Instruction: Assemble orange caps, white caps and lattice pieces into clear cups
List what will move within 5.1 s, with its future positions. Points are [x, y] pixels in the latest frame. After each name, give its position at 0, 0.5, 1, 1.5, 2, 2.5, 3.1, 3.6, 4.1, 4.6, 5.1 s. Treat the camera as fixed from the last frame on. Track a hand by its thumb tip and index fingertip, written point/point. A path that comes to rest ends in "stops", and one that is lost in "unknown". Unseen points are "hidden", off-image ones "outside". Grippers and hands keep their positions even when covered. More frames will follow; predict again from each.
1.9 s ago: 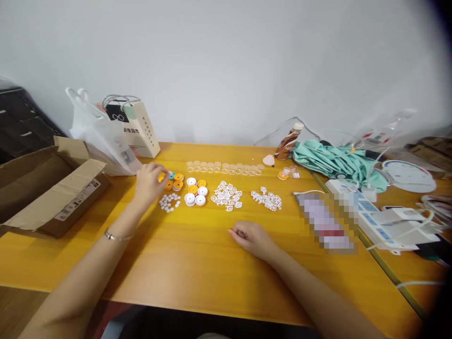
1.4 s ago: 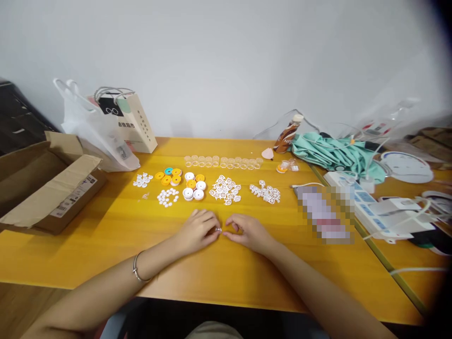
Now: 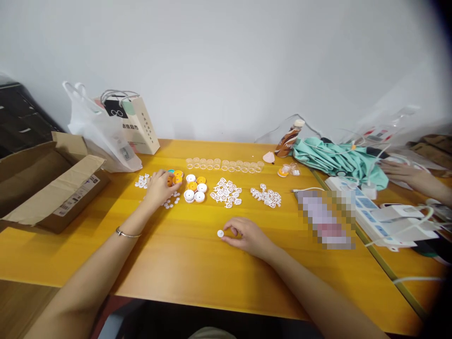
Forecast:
orange cap: [177, 180] [219, 228] [219, 228] [219, 230] [218, 229] [219, 228] [220, 227] stops
left hand: [180, 182]/[174, 178] [220, 237]/[223, 225] [218, 235]/[220, 225] [219, 237]/[220, 225] [188, 208]/[193, 202] [138, 202]/[137, 200] [139, 202]/[138, 203] [201, 216]/[203, 216] [215, 220]/[216, 222] [215, 221]/[217, 222] [214, 224]/[217, 221]
right hand: [223, 236]/[225, 233] [223, 236]/[226, 231] [224, 234]/[224, 229] [223, 236]/[224, 227] [221, 235]/[218, 223] [221, 234]/[219, 226] [221, 232]/[219, 223] [219, 231]/[217, 221] stops

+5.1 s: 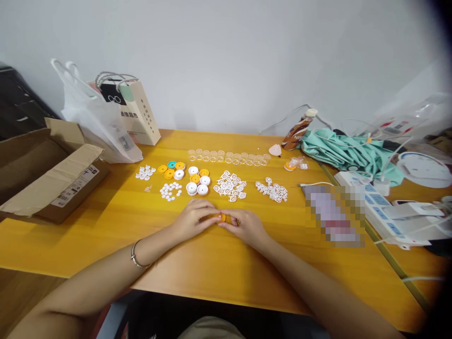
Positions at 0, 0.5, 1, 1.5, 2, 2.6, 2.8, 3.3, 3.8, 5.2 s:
left hand: [217, 219]/[220, 215] [205, 208]/[199, 225] [214, 220]/[221, 216] [214, 221]/[220, 217] [213, 221]/[222, 213] stops

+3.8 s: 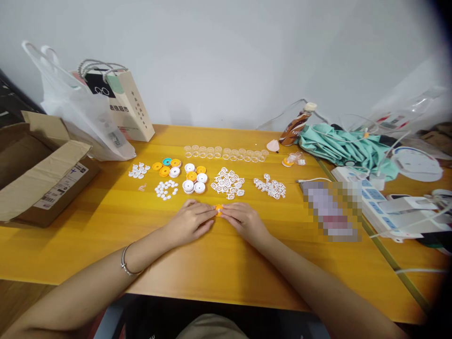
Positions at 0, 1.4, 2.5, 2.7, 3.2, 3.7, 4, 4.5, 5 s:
left hand: [212, 221]/[221, 214] [212, 222]/[222, 213] [160, 183]/[162, 185] [164, 185]/[166, 188] [165, 185]/[166, 186] [213, 210]/[215, 214] [214, 209]/[215, 212] [215, 209]/[216, 211] [208, 217]/[218, 214]

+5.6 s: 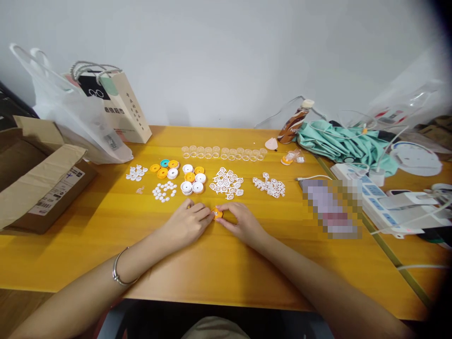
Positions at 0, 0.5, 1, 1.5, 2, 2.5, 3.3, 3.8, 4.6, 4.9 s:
left hand: [210, 220]/[212, 216] [201, 214]/[209, 212] [172, 194]/[171, 195] [173, 197]/[171, 201] [216, 226]/[218, 224] [216, 222]/[218, 207] stops
right hand: [219, 218]/[218, 212] [220, 219]/[217, 210] [220, 219]/[215, 210] [224, 216]/[221, 209] [221, 226]/[216, 222] [225, 214]/[221, 215] [226, 216]/[220, 216] [228, 215]/[220, 214] [230, 218]/[219, 218] [232, 214]/[220, 211]

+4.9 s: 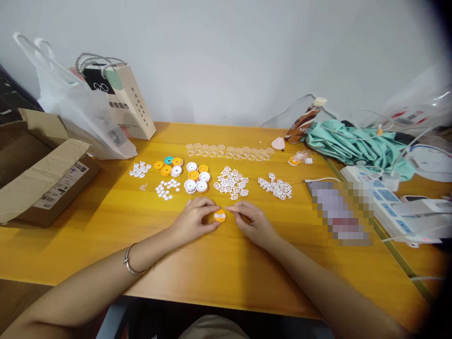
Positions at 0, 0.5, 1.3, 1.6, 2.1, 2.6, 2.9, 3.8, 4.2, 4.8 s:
orange cap: [220, 217] [222, 217] [225, 215] [225, 214] [226, 214] [229, 214] [230, 215] [229, 222] stops
white cap: [189, 186] [189, 186] [189, 186] [189, 186] [190, 184] [212, 207] [215, 213] [219, 220] [221, 223] [220, 224]
small white gear: [223, 216] [224, 216] [228, 213] [229, 211] [229, 212] [232, 212] [232, 214] hidden hidden hidden
left hand: [219, 223]/[223, 209] [220, 216]/[222, 215] [215, 209]/[220, 205] [190, 187]/[190, 175] [193, 188]/[190, 177] [207, 209]/[214, 197] [211, 221]/[218, 205] [212, 229]/[221, 211] [212, 232]/[225, 214] [213, 232]/[226, 214]
right hand: [236, 214]/[224, 211] [231, 214]/[224, 207] [225, 224]/[226, 209] [226, 223]/[227, 208] [226, 223]/[227, 208] [229, 225]/[230, 208] [229, 228]/[231, 210] [227, 235]/[225, 214] [225, 236]/[223, 215] [224, 235]/[223, 214]

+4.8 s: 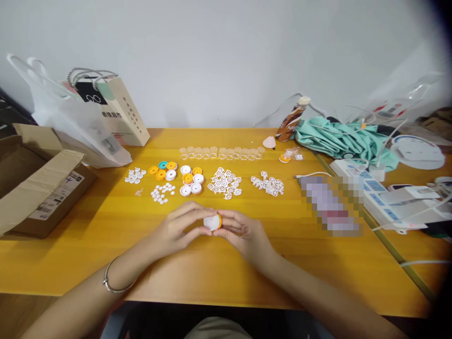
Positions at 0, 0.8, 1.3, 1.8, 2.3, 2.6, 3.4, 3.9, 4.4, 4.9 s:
white cap: [211, 222] [209, 220] [194, 223] stops
small white gear: hidden hidden [224, 217] [220, 219] [217, 223] [218, 223] [217, 223] hidden hidden hidden
left hand: [206, 231]/[217, 213] [201, 230]/[210, 214] [194, 229]/[196, 226] [204, 224]/[211, 218] [209, 226]/[210, 224] [207, 223]/[211, 223] [207, 224]/[209, 225] [208, 224]/[207, 219] [208, 235]/[217, 226] [208, 238]/[220, 230]

